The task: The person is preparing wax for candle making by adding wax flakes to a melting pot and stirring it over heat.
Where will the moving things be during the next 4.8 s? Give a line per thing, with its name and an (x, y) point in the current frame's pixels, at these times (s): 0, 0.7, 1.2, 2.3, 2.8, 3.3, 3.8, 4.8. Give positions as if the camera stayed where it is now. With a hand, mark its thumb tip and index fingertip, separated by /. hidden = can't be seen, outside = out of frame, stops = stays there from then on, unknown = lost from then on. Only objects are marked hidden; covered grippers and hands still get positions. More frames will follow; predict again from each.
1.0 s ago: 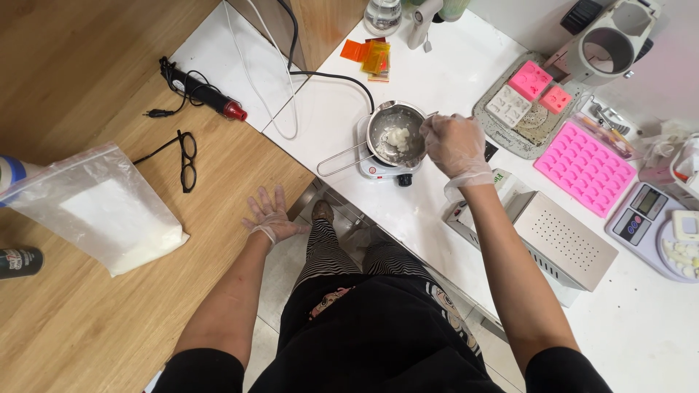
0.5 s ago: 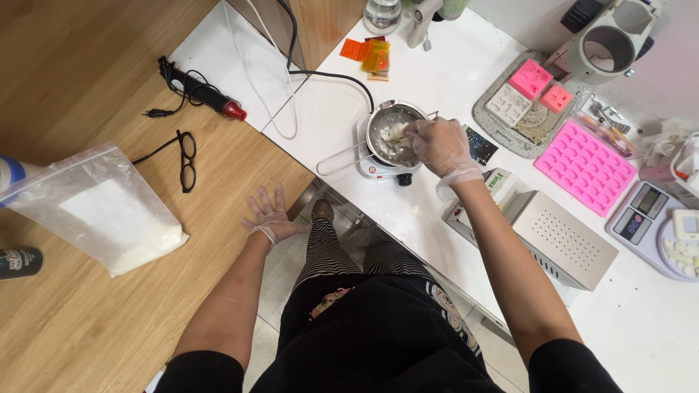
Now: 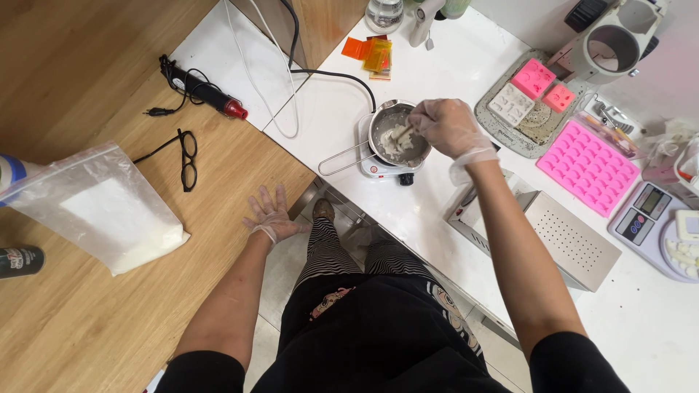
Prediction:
thin stirring stick: (406, 132) (400, 137) (401, 130) (421, 125) (413, 135) (414, 136) (409, 130) (422, 125)
right hand: (412, 125)/(408, 123) (407, 134)/(405, 135) (405, 124)/(404, 123) (428, 133)/(426, 130) (424, 136)/(419, 135) (423, 140)/(418, 134) (418, 133)/(412, 128) (432, 129)/(429, 124)

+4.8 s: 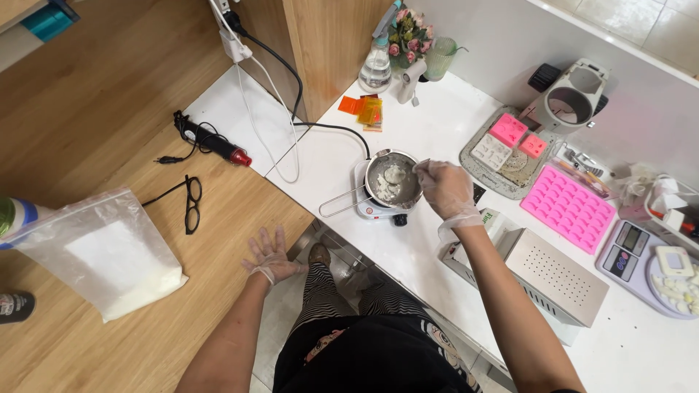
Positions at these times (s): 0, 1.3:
left hand: (307, 266)/(278, 227) (362, 195)/(356, 178)

